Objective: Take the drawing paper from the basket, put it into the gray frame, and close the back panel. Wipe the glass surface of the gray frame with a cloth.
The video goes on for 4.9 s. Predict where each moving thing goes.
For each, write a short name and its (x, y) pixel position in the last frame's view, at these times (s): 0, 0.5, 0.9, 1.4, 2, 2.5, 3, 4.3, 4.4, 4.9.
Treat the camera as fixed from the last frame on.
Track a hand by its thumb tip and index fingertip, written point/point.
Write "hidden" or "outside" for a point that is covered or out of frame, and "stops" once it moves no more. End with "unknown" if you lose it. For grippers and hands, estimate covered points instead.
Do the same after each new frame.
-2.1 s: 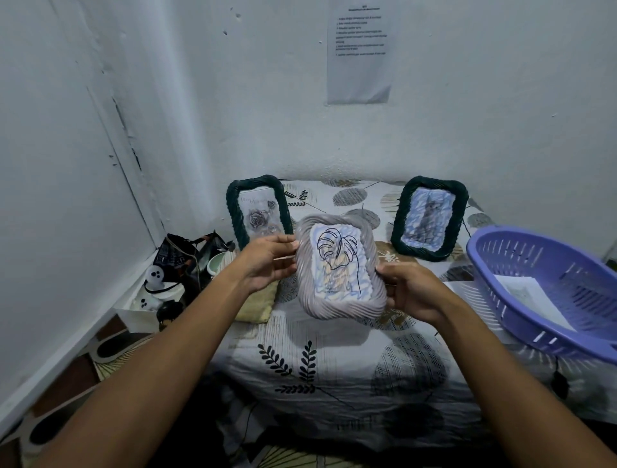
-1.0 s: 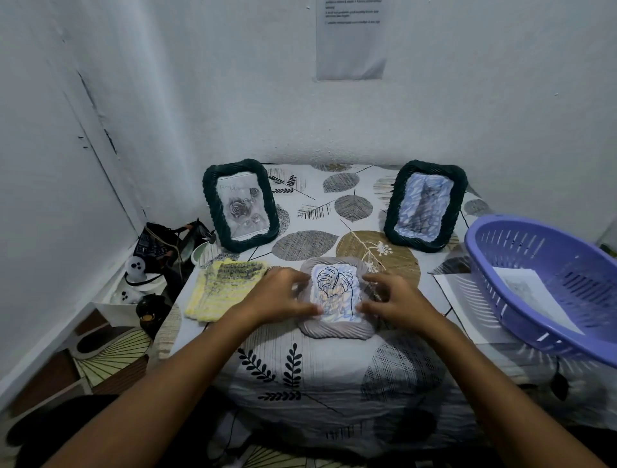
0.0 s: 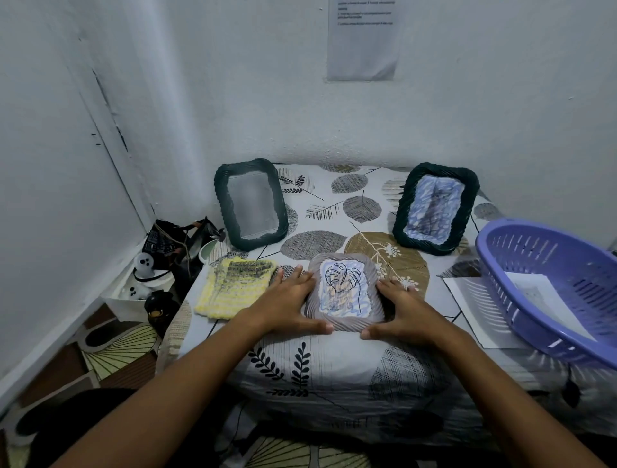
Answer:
yellow cloth: (235, 287) (235, 287) (226, 290) (245, 282) (387, 209) (346, 259) (353, 259) (362, 296) (364, 295) (362, 265)
left hand: (332, 328)/(316, 272) (288, 295)/(277, 256) (226, 299)/(212, 281) (242, 299)/(228, 282) (336, 293)/(322, 257) (331, 319)/(313, 264) (330, 323)/(316, 266) stops
right hand: (357, 334)/(376, 276) (327, 274)/(321, 267) (254, 292)/(259, 285) (247, 284)/(255, 266) (384, 243)/(386, 201) (332, 283)/(340, 251) (334, 273)/(333, 254) (351, 319)/(336, 306) (348, 316)/(337, 301) (329, 281)/(329, 264)

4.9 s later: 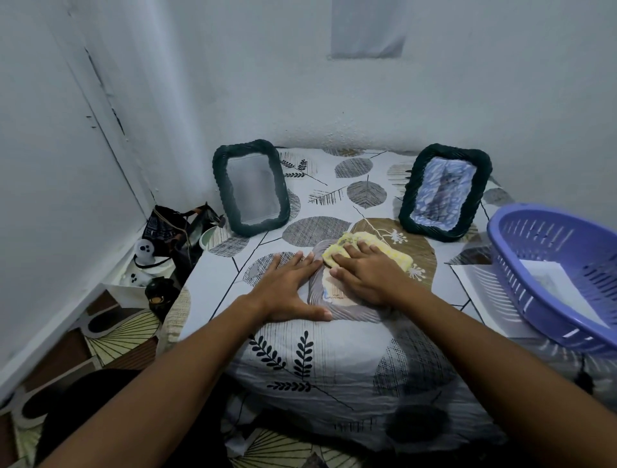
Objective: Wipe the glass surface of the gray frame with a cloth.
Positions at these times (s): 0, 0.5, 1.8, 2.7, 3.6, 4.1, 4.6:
yellow cloth: (368, 251) (377, 253) (397, 285) (370, 281) (366, 270) (371, 276) (370, 276)
right hand: (333, 268)/(333, 250) (337, 261)/(348, 243) (367, 317)/(362, 295) (329, 314)/(324, 288) (322, 298)/(321, 274) (319, 311)/(322, 281) (323, 314)/(320, 286)

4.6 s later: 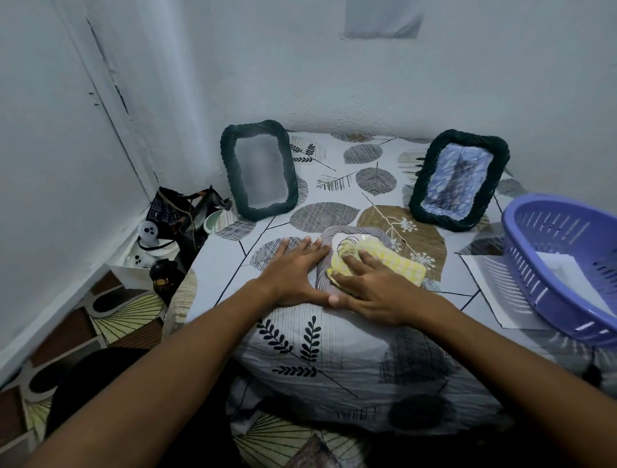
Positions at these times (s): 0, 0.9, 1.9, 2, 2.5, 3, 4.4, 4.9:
yellow cloth: (380, 262) (409, 270) (401, 252) (401, 252) (392, 260) (408, 260) (382, 263) (380, 248)
right hand: (332, 300)/(328, 272) (391, 306)/(374, 284) (371, 265)/(372, 248) (370, 265)/(373, 248) (344, 288)/(339, 265) (361, 287)/(361, 262) (337, 296)/(332, 279) (335, 266)/(333, 251)

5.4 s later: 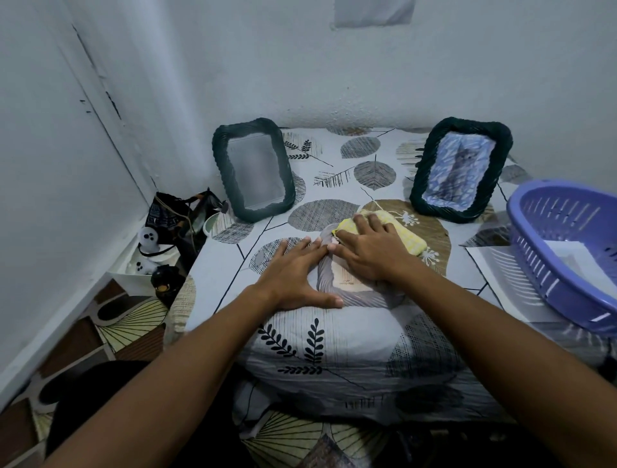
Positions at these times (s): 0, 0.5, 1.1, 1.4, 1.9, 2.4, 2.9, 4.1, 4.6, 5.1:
yellow cloth: (384, 232) (413, 236) (419, 257) (424, 266) (426, 273) (420, 259) (411, 250) (393, 257) (402, 260) (398, 261)
right hand: (331, 246)/(338, 231) (360, 245)/(368, 234) (374, 279)/(374, 258) (382, 296)/(378, 274) (382, 303)/(379, 284) (386, 270)/(376, 262) (370, 231)/(384, 242) (351, 296)/(346, 276) (352, 297)/(342, 270) (349, 292)/(340, 272)

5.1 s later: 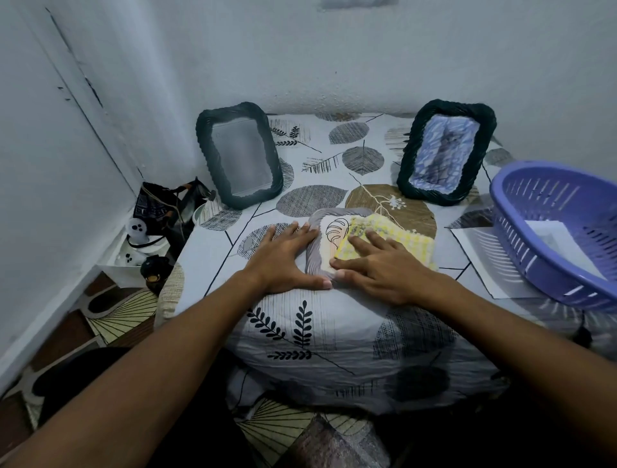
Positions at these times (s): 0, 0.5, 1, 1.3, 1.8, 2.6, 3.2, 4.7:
yellow cloth: (384, 242) (392, 241) (373, 243) (374, 241) (369, 245) (393, 240) (367, 235) (371, 242)
right hand: (336, 274)/(328, 256) (343, 247)/(343, 243) (327, 259)/(322, 256) (329, 262)/(334, 258) (327, 275)/(329, 272) (355, 265)/(352, 260) (324, 265)/(321, 249) (332, 272)/(324, 261)

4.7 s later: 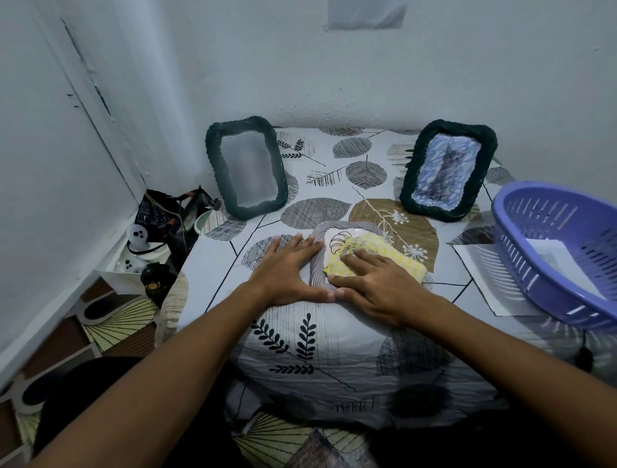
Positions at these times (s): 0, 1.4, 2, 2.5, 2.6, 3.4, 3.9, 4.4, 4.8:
gray picture frame with leaf drawing: (348, 261) (348, 261) (348, 261) (348, 261) (348, 261) (354, 263) (361, 222) (352, 205) (353, 175)
yellow cloth: (376, 257) (381, 244) (306, 231) (241, 262) (240, 265) (230, 262) stops
left hand: (335, 295)/(322, 237) (338, 284)/(320, 235) (286, 228)/(258, 212) (228, 257)/(214, 234) (229, 259)/(213, 236) (322, 260)/(322, 244) (314, 226)/(306, 202) (302, 186)/(325, 192) (311, 163)/(327, 167)
right hand: (337, 286)/(328, 274) (356, 244)/(353, 249) (330, 203)/(319, 203) (250, 266)/(261, 262) (248, 266)/(263, 262) (373, 249)/(379, 249) (394, 233)/(403, 213) (387, 212)/(388, 195) (380, 184)/(383, 172)

